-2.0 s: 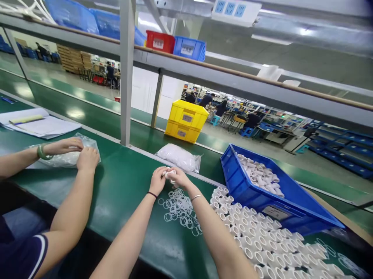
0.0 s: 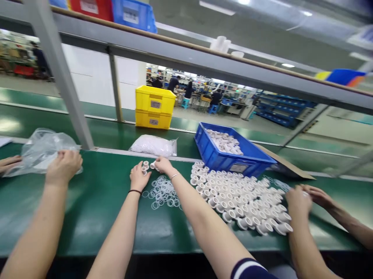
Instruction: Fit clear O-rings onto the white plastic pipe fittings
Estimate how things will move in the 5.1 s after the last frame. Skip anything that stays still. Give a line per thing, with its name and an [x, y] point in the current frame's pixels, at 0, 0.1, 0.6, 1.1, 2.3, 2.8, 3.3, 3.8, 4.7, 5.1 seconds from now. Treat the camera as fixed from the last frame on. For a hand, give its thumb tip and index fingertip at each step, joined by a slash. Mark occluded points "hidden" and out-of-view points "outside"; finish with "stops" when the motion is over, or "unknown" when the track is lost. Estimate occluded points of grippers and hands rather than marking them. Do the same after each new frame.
left hand: [149, 172]/[142, 163] [149, 171]/[142, 162] [149, 173]/[141, 162] [148, 173]/[141, 162] [148, 173]/[139, 160] [150, 174]/[140, 160] [149, 174]/[143, 165] [163, 185]/[166, 177] [177, 199]/[174, 183] [169, 193]/[169, 180]
right hand: [155, 166]/[155, 163] [155, 166]/[156, 163] [168, 155]/[168, 157] [167, 164]/[168, 155] [151, 164]/[154, 158] [151, 171]/[149, 160] [176, 177]/[175, 169] [187, 182]/[182, 176] [177, 196]/[175, 186] [176, 198]/[173, 191]

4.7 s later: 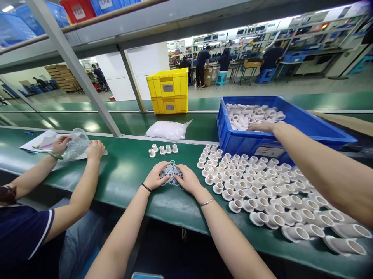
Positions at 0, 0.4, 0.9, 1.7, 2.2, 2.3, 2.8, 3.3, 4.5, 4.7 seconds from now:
white flanged pipe fitting: [152, 153] [152, 153] [152, 153] [152, 153] [152, 153] [152, 153] [152, 153] [147, 153] [166, 159] [173, 165]
left hand: [170, 177]/[171, 164] [160, 171]/[165, 160] [169, 175]/[170, 169] [169, 172]/[171, 170] [166, 170]/[166, 169] [166, 171]/[166, 170] [150, 157]/[150, 153] [151, 154]/[147, 151] [166, 158]/[168, 155] [173, 165]/[176, 161]
right hand: [176, 176]/[174, 167] [174, 177]/[171, 171] [174, 178]/[171, 174] [175, 173]/[173, 172] [177, 172]/[176, 171] [177, 172]/[176, 171] [178, 172]/[176, 171] [180, 169]/[178, 169] [180, 165]/[180, 165] [179, 166]/[179, 165]

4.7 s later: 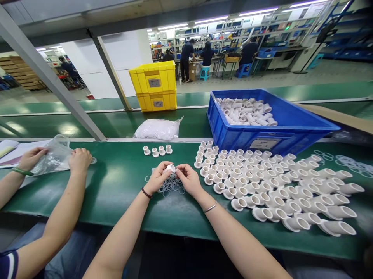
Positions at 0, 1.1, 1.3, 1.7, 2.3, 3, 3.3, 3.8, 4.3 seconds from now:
white flanged pipe fitting: [170, 170] [174, 174] [176, 175] [177, 179] [178, 180] [182, 179] [183, 180] [179, 178] [180, 176]
clear O-ring: [175, 169] [176, 173] [177, 174] [178, 178] [180, 180] [182, 179] [183, 179] [181, 177] [180, 175]
left hand: [171, 170]/[172, 165] [178, 177]/[179, 172] [178, 179]/[181, 173] [178, 182]/[181, 175] [180, 185]/[182, 177] [183, 185]/[183, 177] [184, 185]/[183, 176] [180, 181]/[180, 173] [181, 180]/[179, 170]
right hand: [177, 170]/[176, 169] [178, 170]/[178, 170] [178, 170]/[177, 170] [177, 172]/[176, 172] [182, 169]/[178, 169] [183, 167]/[180, 165] [185, 167]/[180, 165] [179, 171]/[176, 168] [182, 167]/[176, 169]

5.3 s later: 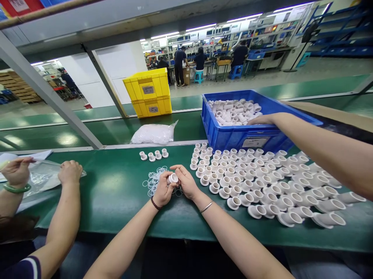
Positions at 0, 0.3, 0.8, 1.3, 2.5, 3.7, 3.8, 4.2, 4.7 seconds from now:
white flanged pipe fitting: [173, 179] [173, 179] [171, 176] [165, 170] [168, 180] hidden hidden hidden hidden
clear O-ring: [174, 178] [174, 178] [172, 174] [164, 168] hidden hidden hidden hidden hidden
left hand: [174, 184]/[172, 174] [174, 184]/[172, 175] [171, 177]/[171, 172] [162, 171]/[162, 168] [174, 179]/[173, 172] [189, 172]/[188, 167] [184, 173]/[183, 173] [172, 167]/[172, 169] [143, 159]/[143, 157]
right hand: [176, 169]/[171, 170] [176, 169]/[172, 170] [176, 169]/[172, 170] [176, 171]/[174, 169] [168, 187]/[169, 178] [174, 187]/[171, 180] [180, 177]/[176, 171] [184, 165]/[179, 167] [174, 178]/[172, 176]

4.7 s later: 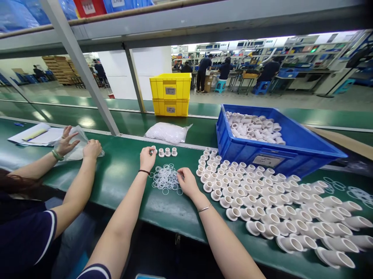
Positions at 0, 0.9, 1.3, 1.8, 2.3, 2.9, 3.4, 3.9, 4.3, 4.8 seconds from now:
white flanged pipe fitting: [153, 150] [159, 156] [166, 159] [173, 164] [175, 171] [177, 175] [178, 174] [175, 172] stops
left hand: [155, 152]/[155, 150] [163, 156]/[158, 149] [169, 161]/[165, 155] [174, 166]/[176, 161] [180, 174]/[180, 170] [181, 179]/[179, 174] [182, 178]/[183, 170] [181, 174]/[181, 169] [178, 172]/[179, 169] [175, 174]/[177, 171]
right hand: [179, 175]/[178, 173] [179, 175]/[178, 171] [176, 176]/[176, 173] [183, 170]/[185, 168] [183, 170]/[185, 167] [182, 169]/[186, 167] [183, 168]/[186, 166] [182, 169]/[182, 168] [178, 173]/[179, 170] [174, 179]/[176, 177]

